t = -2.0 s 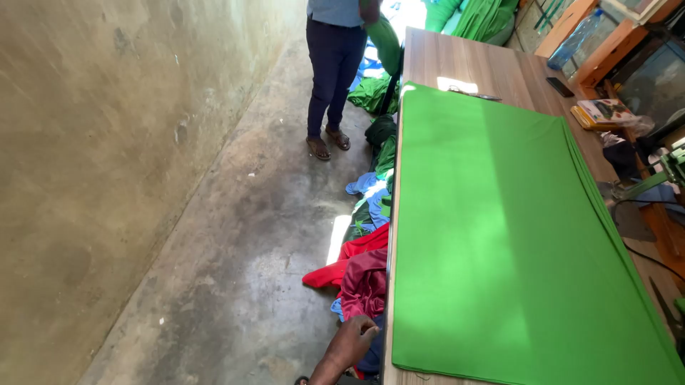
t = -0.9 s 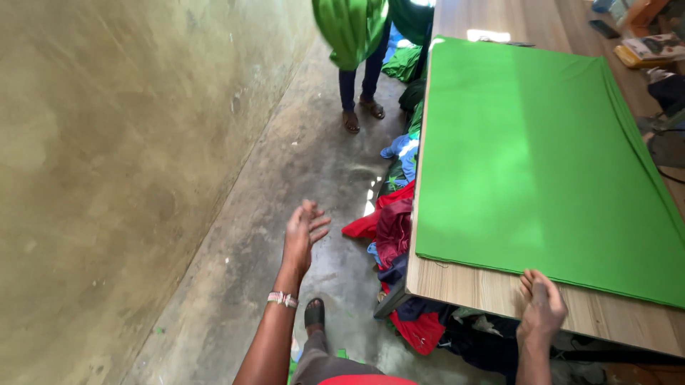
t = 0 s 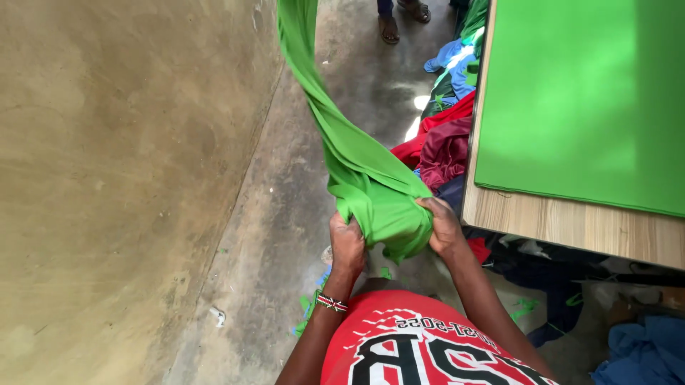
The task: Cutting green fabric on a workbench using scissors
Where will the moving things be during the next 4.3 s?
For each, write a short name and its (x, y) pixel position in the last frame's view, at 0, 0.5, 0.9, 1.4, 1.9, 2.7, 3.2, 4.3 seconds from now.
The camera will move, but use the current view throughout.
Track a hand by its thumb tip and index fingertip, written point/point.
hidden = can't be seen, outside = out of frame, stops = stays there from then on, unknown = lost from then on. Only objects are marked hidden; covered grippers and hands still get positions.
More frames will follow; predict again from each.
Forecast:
green fabric sheet: (359, 160) (373, 144) (357, 120) (375, 135) (441, 141) (429, 134) (402, 122) (426, 112)
left hand: (365, 205)/(372, 202) (305, 246)/(309, 235) (265, 188)/(270, 182) (285, 185)/(290, 184) (372, 194)/(368, 191) (360, 203)/(372, 189) (321, 188)/(336, 183) (374, 191)/(377, 181)
right hand: (415, 199)/(411, 196) (428, 266)/(422, 263) (441, 272)/(432, 266) (449, 289)/(427, 271) (458, 283)/(447, 279) (519, 199)/(521, 197) (514, 213)/(510, 208) (480, 234)/(475, 238)

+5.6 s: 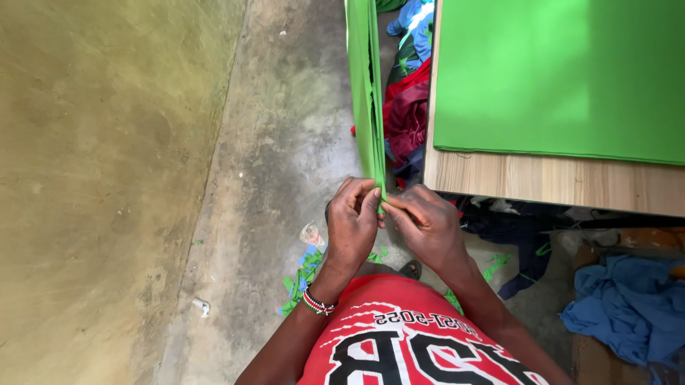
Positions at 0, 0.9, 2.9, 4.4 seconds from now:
green fabric sheet: (367, 96) (356, 110) (244, 22) outside
left hand: (374, 187)/(382, 188) (369, 198)/(376, 191) (35, 160)/(48, 175) (430, 94)/(433, 93)
right hand: (387, 206)/(383, 199) (375, 211)/(371, 208) (454, 167)/(456, 163) outside

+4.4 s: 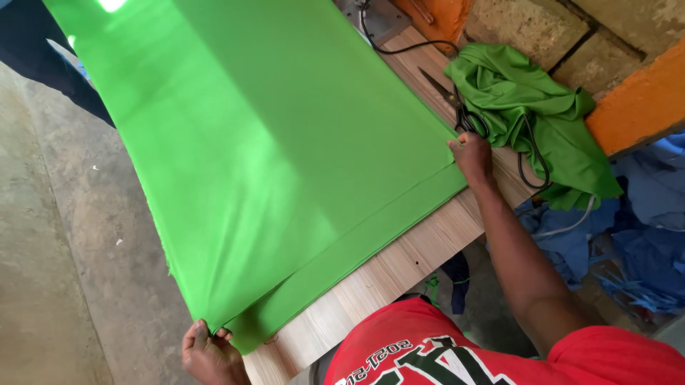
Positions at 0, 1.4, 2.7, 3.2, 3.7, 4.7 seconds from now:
green fabric sheet: (262, 144) (288, 190) (329, 200) (299, 218) (301, 200) (289, 151)
left hand: (199, 324)/(199, 324) (232, 342)/(230, 345) (231, 342)/(229, 345) (226, 344)/(221, 351) (239, 331)/(240, 340) (241, 331)/(240, 335)
right hand: (448, 142)/(457, 143) (480, 162)/(486, 162) (483, 191)/(491, 182) (456, 229)/(459, 218) (458, 234)/(461, 221) (380, 138)/(384, 122)

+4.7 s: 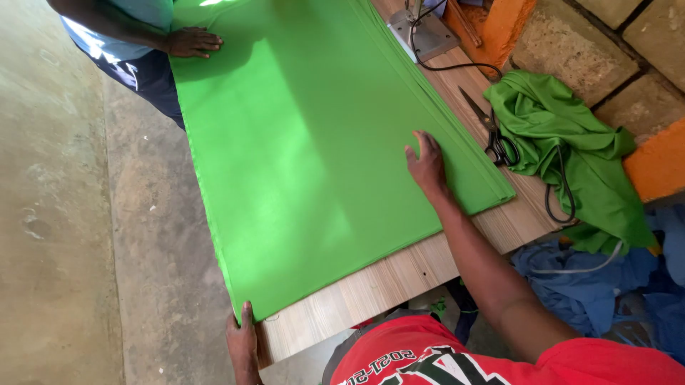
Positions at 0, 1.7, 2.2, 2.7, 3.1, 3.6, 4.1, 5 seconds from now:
green fabric sheet: (321, 144) (318, 142) (323, 128) (316, 130) (312, 129) (311, 124) (312, 120) (362, 204)
right hand: (409, 147)/(417, 132) (386, 84)/(403, 70) (445, 128)/(447, 113) (482, 171)/(479, 160) (487, 176)/(485, 164) (488, 176)/(485, 165) (491, 190)/(491, 176) (484, 200)/(493, 185)

